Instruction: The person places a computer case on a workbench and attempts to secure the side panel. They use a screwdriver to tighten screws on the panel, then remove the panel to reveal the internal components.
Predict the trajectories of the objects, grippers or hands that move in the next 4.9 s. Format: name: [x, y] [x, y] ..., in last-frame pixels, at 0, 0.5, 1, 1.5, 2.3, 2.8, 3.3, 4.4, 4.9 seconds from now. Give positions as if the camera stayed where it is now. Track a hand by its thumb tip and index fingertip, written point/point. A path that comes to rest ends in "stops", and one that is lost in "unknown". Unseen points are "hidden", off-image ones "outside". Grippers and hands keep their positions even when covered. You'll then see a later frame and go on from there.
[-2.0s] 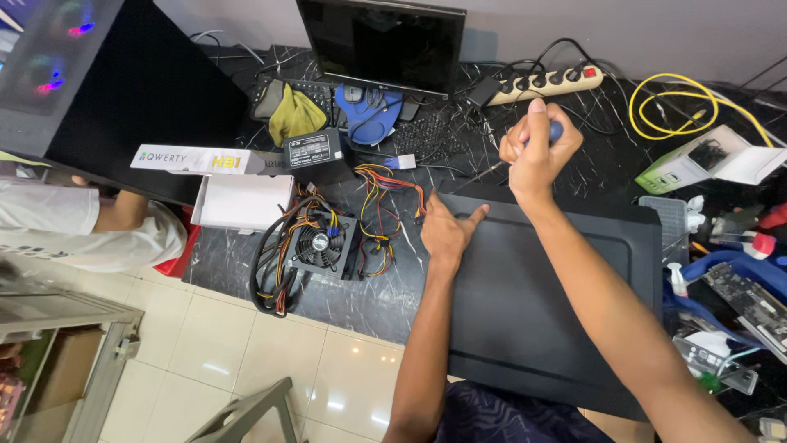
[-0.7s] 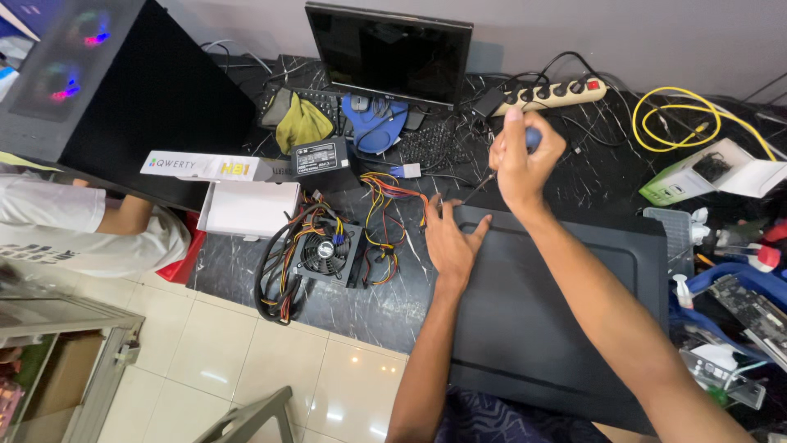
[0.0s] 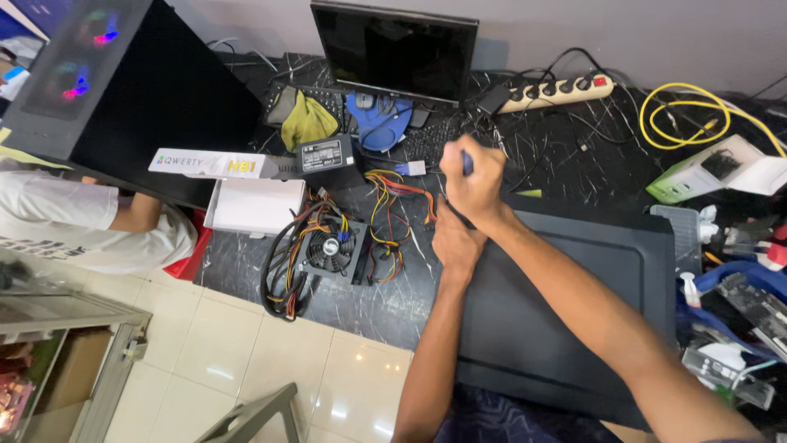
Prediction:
blue-handled screwdriver: [467, 172] [475, 122] [479, 127] [609, 210] [557, 239] [425, 298] [407, 306] [411, 295] [411, 295]
dark gray case side panel: [566, 311] [566, 311] [566, 311] [556, 308] [554, 297] [557, 303] [557, 303] [557, 303] [559, 309]
black computer case: [566, 308] [566, 308] [566, 308] [556, 303] stops
left hand: [492, 229]/[443, 202] [495, 225]/[443, 203] [497, 224]/[442, 197] [501, 224]/[471, 186] [517, 242]/[504, 200] [424, 286]/[433, 267] [409, 283]/[406, 280] [596, 301]/[552, 238] [595, 284]/[569, 253]
right hand: [449, 149]/[454, 178] [470, 40]/[467, 77] [462, 92]/[460, 132] [506, 223]/[517, 199] [529, 244]/[546, 240] [382, 370]/[408, 372] [385, 381]/[399, 392] [547, 385]/[515, 391] [539, 374]/[515, 394]

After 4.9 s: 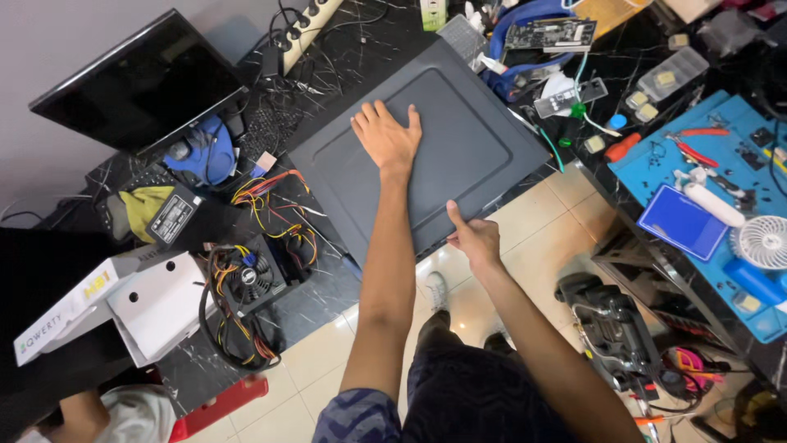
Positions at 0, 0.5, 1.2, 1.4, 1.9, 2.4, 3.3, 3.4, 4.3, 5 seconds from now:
left hand: [417, 112]/[382, 109] [419, 110]/[385, 111] [452, 177]/[423, 151] [475, 252]/[436, 204] [450, 244]/[430, 203] [457, 244]/[432, 201] [456, 234]/[435, 201] [456, 234]/[435, 202] [448, 236]/[436, 200] [465, 226]/[457, 195]
right hand: [447, 209]/[451, 240] [450, 214]/[450, 239] [456, 222]/[453, 237] [477, 219]/[465, 234] [446, 215]/[451, 238] [446, 213]/[455, 235] [449, 213]/[456, 226] [450, 213]/[457, 229] [447, 215]/[455, 221] [364, 134]/[369, 104]

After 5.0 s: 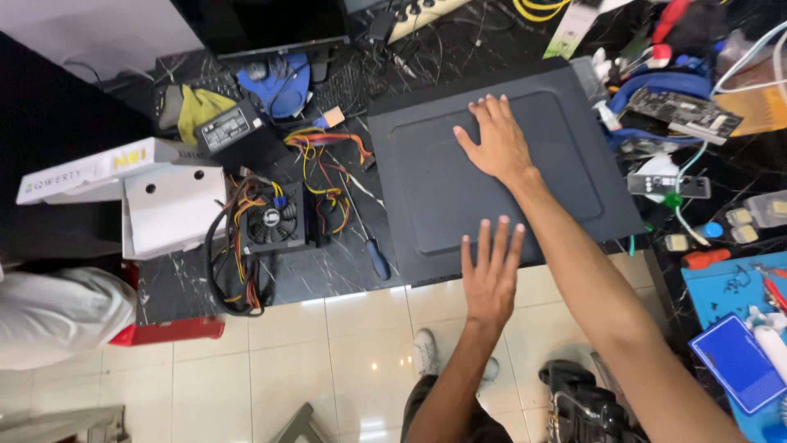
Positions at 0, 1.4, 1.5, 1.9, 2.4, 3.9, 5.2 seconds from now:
left hand: [513, 270]/[523, 235] [514, 276]/[518, 252] [510, 275]/[509, 249] [497, 279]/[502, 237] [485, 285]/[504, 234] [489, 268]/[487, 223] [507, 278]/[488, 226]
right hand: [453, 134]/[471, 107] [537, 264]/[537, 255] [551, 293]/[551, 286] [513, 251]/[506, 273] [502, 246]/[501, 269] [505, 236]/[495, 261] [505, 244]/[497, 266]

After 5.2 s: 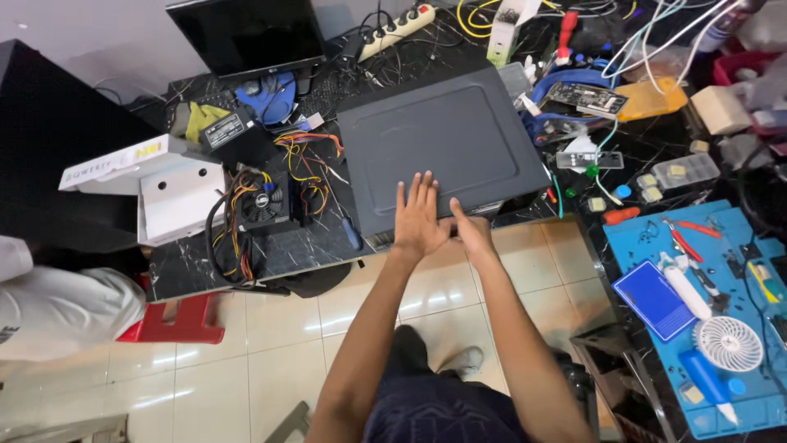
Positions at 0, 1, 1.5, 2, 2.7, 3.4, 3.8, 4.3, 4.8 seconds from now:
left hand: [453, 228]/[437, 188] [437, 104]/[432, 95] [436, 108]/[431, 96] [437, 105]/[430, 95] [439, 104]/[436, 93] [448, 114]/[438, 101] [452, 109]/[436, 98] [459, 99]/[439, 89] [461, 78]/[467, 65]
right hand: [450, 200]/[448, 223] [453, 196]/[453, 229] [451, 198]/[452, 227] [450, 195]/[448, 227] [449, 194]/[447, 221] [453, 205]/[453, 229] [450, 205]/[448, 228] [462, 202]/[499, 217] [474, 188]/[511, 206]

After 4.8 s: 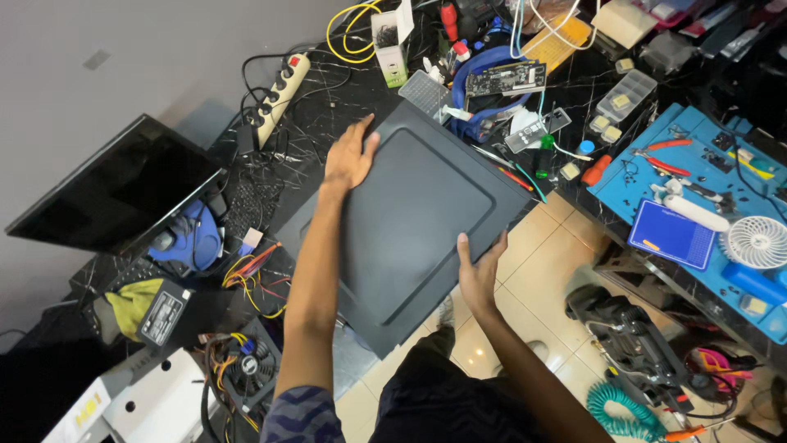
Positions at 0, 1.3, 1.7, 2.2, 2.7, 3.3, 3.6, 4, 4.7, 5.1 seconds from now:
left hand: [378, 138]/[374, 119] [461, 238]/[413, 211] [468, 295]/[445, 253] [462, 286]/[438, 255] [458, 286]/[437, 258] [454, 283]/[440, 256] [454, 281]/[440, 259] [455, 280]/[441, 256] [471, 298]/[439, 260] [428, 278]/[392, 273]
right hand: [457, 243]/[500, 236] [498, 269]/[483, 279] [477, 271]/[470, 279] [447, 270]/[459, 287] [447, 266]/[456, 281] [448, 269]/[460, 286] [449, 276]/[461, 293] [454, 279]/[465, 296] [454, 272]/[465, 282] [458, 270]/[462, 272]

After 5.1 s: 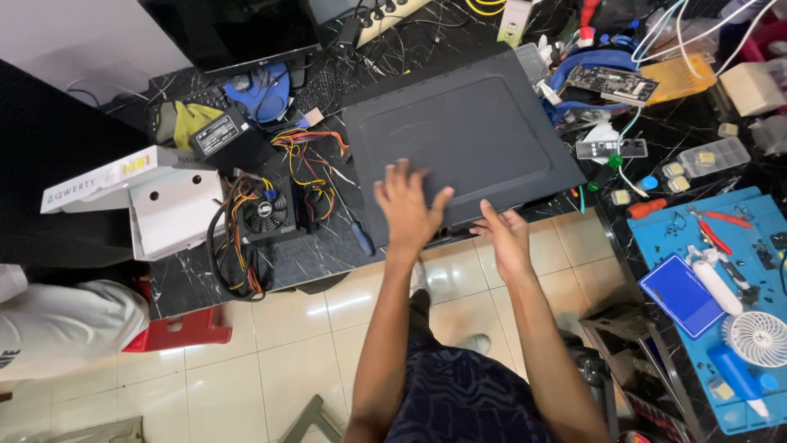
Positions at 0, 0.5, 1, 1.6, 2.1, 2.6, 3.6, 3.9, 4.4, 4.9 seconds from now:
dark gray case side panel: [460, 144] [470, 127] [518, 152] [632, 68] [435, 109] [406, 125] [345, 48] [340, 54] [330, 57] [309, 62]
left hand: [455, 200]/[426, 182] [386, 155]/[346, 156] [427, 177]/[389, 162] [470, 140]/[496, 105] [346, 134]/[364, 126] [325, 135]/[323, 137] [274, 90]/[281, 91] [279, 82]/[287, 91] [278, 98]/[272, 110] [343, 200]/[318, 196]
right hand: [483, 209]/[484, 216] [485, 187]/[493, 186] [633, 216]/[626, 204] [730, 136]/outside [377, 242]/[367, 184] [499, 130]/[518, 130] [402, 36]/[407, 49] [389, 36]/[402, 42] [398, 42]/[410, 26] [312, 187]/[313, 175]

